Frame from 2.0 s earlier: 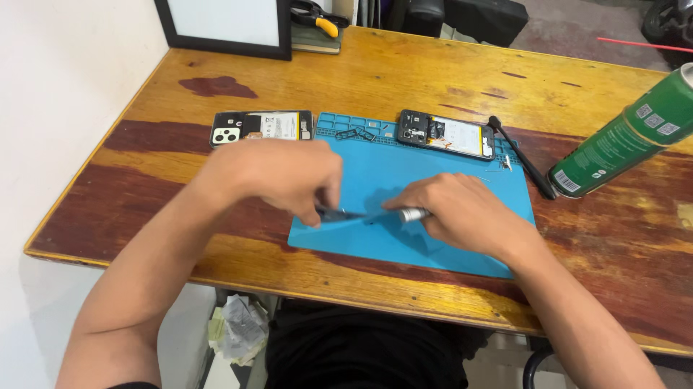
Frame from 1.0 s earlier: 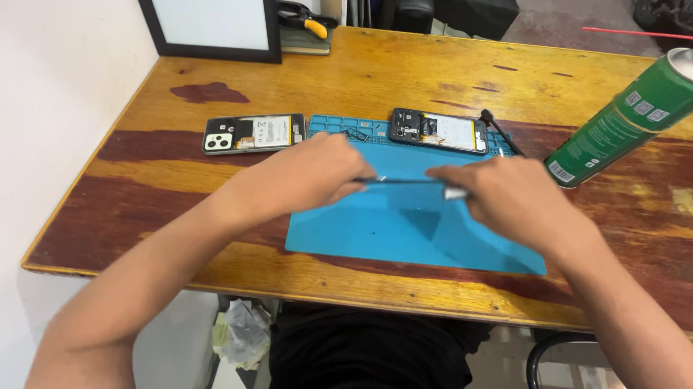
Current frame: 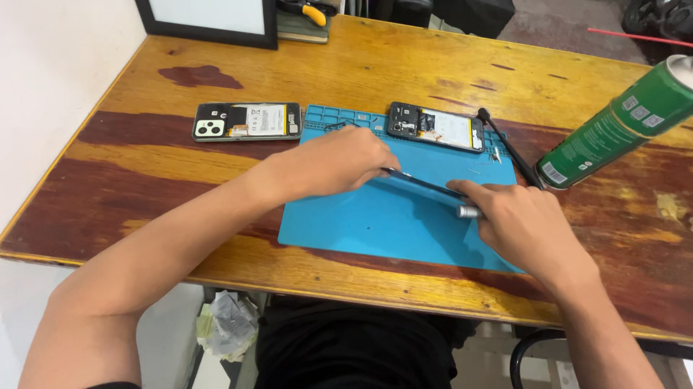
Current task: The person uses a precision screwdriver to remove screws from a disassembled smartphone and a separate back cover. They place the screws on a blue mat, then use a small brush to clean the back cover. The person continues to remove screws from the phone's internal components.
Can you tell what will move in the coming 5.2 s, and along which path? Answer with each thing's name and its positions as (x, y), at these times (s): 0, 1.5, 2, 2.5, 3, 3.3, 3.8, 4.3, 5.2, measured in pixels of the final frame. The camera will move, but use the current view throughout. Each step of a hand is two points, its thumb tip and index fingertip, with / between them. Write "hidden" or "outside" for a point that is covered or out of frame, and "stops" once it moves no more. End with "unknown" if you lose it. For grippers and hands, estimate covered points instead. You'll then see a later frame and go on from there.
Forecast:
gray phone back cover: (439, 189) (414, 193) (399, 202) (388, 193) (369, 206) (426, 179) (413, 190) (402, 199) (414, 192)
silver precision screwdriver: (470, 212) (425, 198) (416, 220) (404, 217) (388, 217) (439, 159) (430, 170) (420, 181) (427, 173)
left hand: (384, 175)/(400, 174) (374, 186)/(379, 178) (345, 133)/(357, 130) (329, 145)/(344, 153) stops
right hand: (488, 216)/(450, 182) (429, 200)/(407, 182) (437, 218)/(401, 202) (414, 210)/(407, 201) (395, 219)/(381, 217) (414, 179)/(428, 176) (405, 190)/(421, 190) (393, 200)/(408, 196) (404, 191)/(424, 186)

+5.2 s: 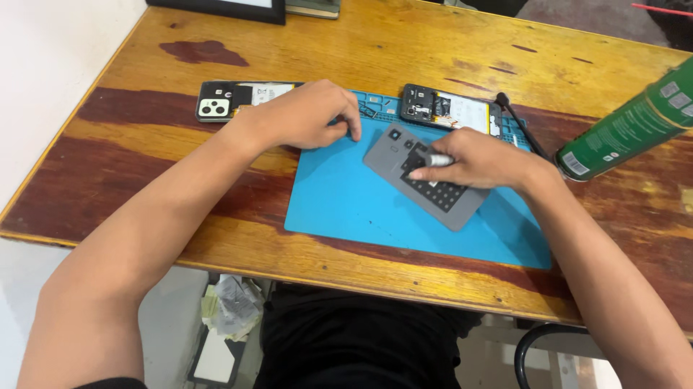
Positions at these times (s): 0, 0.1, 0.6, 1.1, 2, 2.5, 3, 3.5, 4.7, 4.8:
gray phone back cover: (426, 179) (408, 187) (398, 181) (447, 160) (469, 206) (391, 146) (309, 93) (304, 105) stops
opened black smartphone with black camera module: (449, 111) (449, 111) (449, 111) (449, 111) (449, 111) (449, 111) (459, 118) (393, 195) (396, 189) (397, 190)
silver precision screwdriver: (441, 160) (423, 170) (414, 158) (460, 137) (479, 182) (425, 113) (482, 128) (433, 191) (457, 198) (463, 214)
left hand: (343, 126)/(354, 137) (341, 126)/(353, 137) (344, 129)/(357, 135) (344, 129)/(354, 138) (345, 128)/(348, 137) (367, 137)/(367, 130) (288, 77)/(275, 75) (285, 92)/(269, 77) (354, 221)/(372, 167) (354, 223)/(371, 168)
right hand: (416, 179)/(437, 173) (398, 193)/(421, 183) (386, 186)/(410, 177) (438, 164)/(439, 158) (473, 206)/(479, 203) (414, 140)/(416, 120) (449, 148)/(468, 101) (411, 223)/(411, 166) (455, 139)/(447, 135) (446, 169)/(437, 156)

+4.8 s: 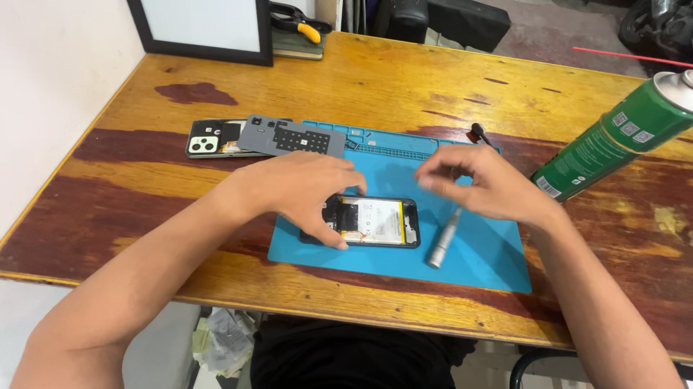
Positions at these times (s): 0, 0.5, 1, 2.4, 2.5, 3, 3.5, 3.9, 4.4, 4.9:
silver precision screwdriver: (445, 237) (527, 268) (590, 275) (450, 166) (450, 151) (454, 160) (438, 167) (440, 174) (432, 172) (431, 176)
left hand: (340, 248)/(356, 194) (340, 244)/(359, 189) (342, 242)/(359, 188) (341, 252)/(362, 196) (346, 251)/(366, 196) (353, 251)/(377, 193) stops
right hand: (426, 194)/(418, 182) (456, 255)/(456, 217) (587, 249)/(627, 257) (460, 164)/(454, 144) (462, 158)/(458, 139) (441, 174)/(466, 129) (424, 184)/(449, 137) (419, 177)/(460, 144) (425, 184)/(445, 145) (419, 179)/(446, 146)

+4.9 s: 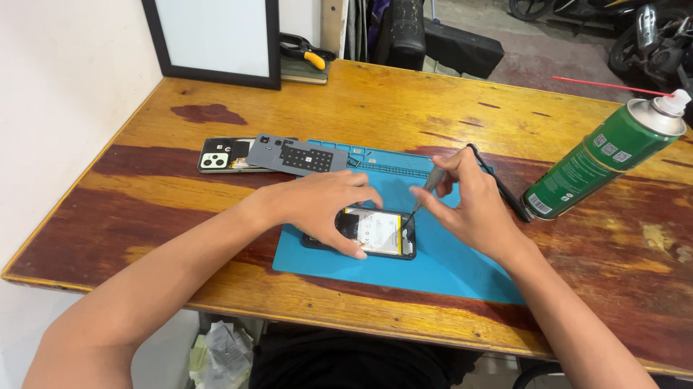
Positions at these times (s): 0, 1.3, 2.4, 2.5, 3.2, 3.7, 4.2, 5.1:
left hand: (358, 259)/(375, 208) (406, 225)/(418, 168) (404, 233)/(407, 199) (410, 225)/(401, 197) (400, 221)/(404, 218) (400, 219)/(406, 218) (402, 215)/(403, 205) (394, 217)/(412, 196)
right hand: (415, 194)/(440, 163) (421, 200)/(435, 153) (413, 215)/(415, 171) (411, 217)/(413, 172) (423, 193)/(435, 164) (425, 189)/(432, 159) (419, 193)/(428, 173) (430, 187)/(438, 180)

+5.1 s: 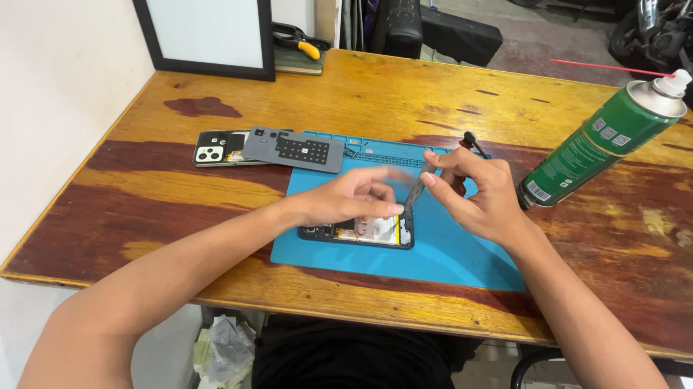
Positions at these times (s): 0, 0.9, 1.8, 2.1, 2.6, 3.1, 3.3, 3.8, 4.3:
silver precision screwdriver: (418, 188) (412, 186) (425, 177) (427, 193) (421, 198) (420, 206) (429, 213) (424, 214) (420, 215)
left hand: (391, 210)/(409, 187) (388, 214)/(401, 187) (399, 201)/(371, 210) (399, 193)/(372, 209) (399, 198)/(374, 212) (395, 211)/(415, 195) (394, 233)/(420, 220) (402, 229)/(395, 222) (399, 236)/(415, 222)
right hand: (427, 178)/(435, 170) (417, 189)/(424, 168) (421, 176)/(437, 146) (422, 190)/(433, 163) (417, 196)/(426, 170) (426, 193)/(433, 186) (438, 190)/(442, 199) (433, 193)/(437, 203) (431, 193)/(433, 199)

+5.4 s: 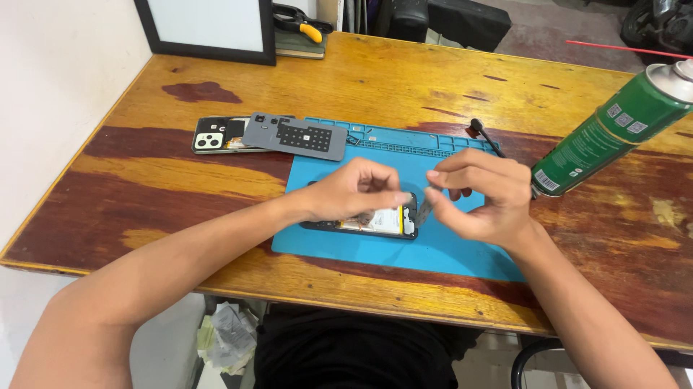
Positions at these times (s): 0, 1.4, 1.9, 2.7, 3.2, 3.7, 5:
opened black smartphone with black camera module: (361, 218) (411, 218) stops
silver precision screwdriver: (424, 207) (413, 168) (411, 170) (397, 174) stops
left hand: (402, 201)/(391, 211) (380, 252)/(394, 182) (378, 252)/(393, 183) (392, 173)/(408, 178) (403, 186)/(397, 176) (380, 142)/(377, 165) (366, 131)/(396, 151)
right hand: (428, 188)/(437, 181) (422, 163)/(435, 140) (420, 164)/(431, 140) (406, 173)/(403, 145) (403, 174)/(400, 143) (410, 167)/(409, 137) (409, 173)/(407, 145)

